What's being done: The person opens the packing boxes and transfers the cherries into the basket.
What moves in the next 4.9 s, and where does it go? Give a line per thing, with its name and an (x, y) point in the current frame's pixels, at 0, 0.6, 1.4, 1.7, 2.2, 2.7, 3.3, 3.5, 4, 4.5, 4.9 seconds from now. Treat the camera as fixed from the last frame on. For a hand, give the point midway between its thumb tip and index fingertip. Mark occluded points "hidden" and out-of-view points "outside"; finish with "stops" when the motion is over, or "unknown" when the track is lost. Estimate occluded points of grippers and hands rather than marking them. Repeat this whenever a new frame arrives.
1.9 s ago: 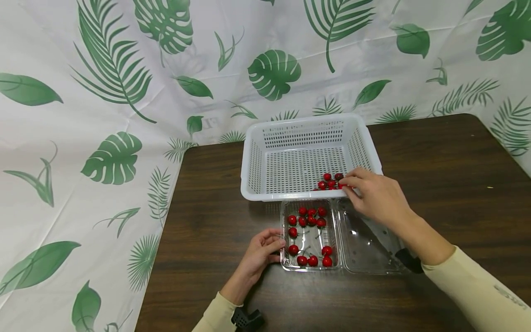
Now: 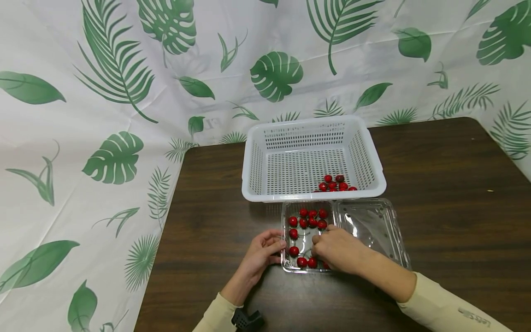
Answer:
right hand: (321, 258) (318, 257) (320, 232) (325, 214) (335, 195) (342, 189) (342, 188) (343, 188) (322, 215) (317, 230) (315, 230)

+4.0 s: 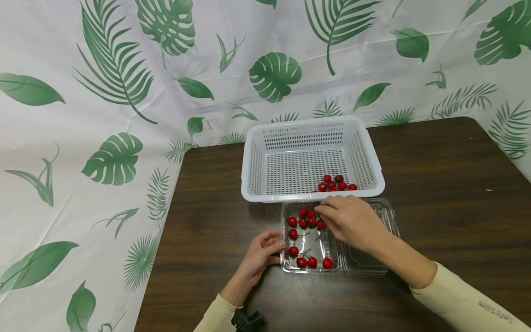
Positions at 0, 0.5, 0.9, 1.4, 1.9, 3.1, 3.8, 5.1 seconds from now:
red cherry: (312, 215) (312, 215) hidden hidden hidden (318, 216) (333, 186) hidden
right hand: (321, 215) (316, 230) (314, 230) (312, 239) (311, 242) (320, 216) (336, 186) (315, 241)

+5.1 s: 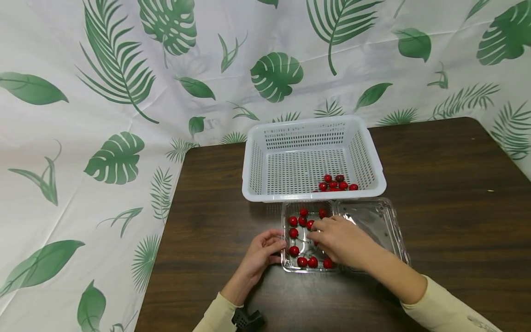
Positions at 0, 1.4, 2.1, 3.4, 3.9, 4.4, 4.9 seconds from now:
right hand: (316, 241) (322, 252) (322, 243) (344, 186) (347, 185) (331, 200) (319, 238)

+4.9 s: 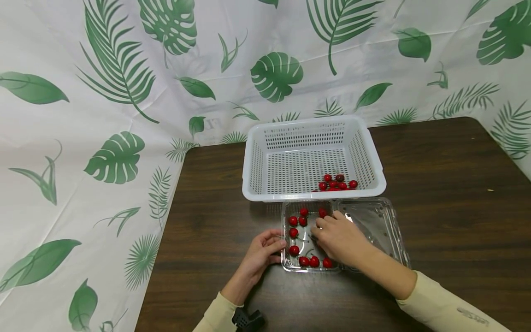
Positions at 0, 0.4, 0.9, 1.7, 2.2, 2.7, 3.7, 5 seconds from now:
right hand: (319, 238) (318, 242) (321, 245) (319, 244) (316, 244) (318, 233) (341, 193) (315, 210)

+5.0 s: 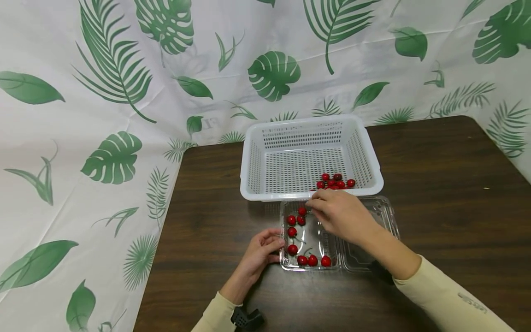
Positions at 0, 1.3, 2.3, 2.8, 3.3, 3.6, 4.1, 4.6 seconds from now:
right hand: (313, 209) (312, 235) (318, 217) (331, 197) (339, 188) (341, 185) (342, 186) (316, 223)

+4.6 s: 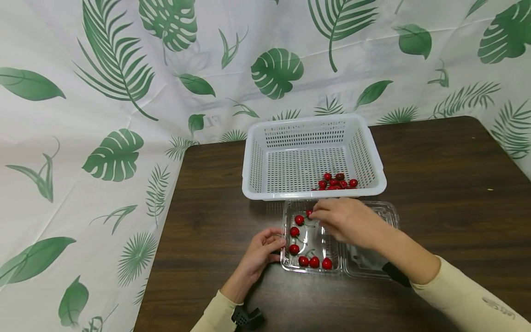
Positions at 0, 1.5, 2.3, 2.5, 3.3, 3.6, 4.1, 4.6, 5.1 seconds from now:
red cherry: (314, 262) (312, 258) (314, 226) (318, 210) (335, 183) (336, 184) hidden hidden hidden
right hand: (318, 222) (317, 260) (319, 229) (323, 214) (340, 184) (342, 185) (332, 197) (309, 256) (305, 262)

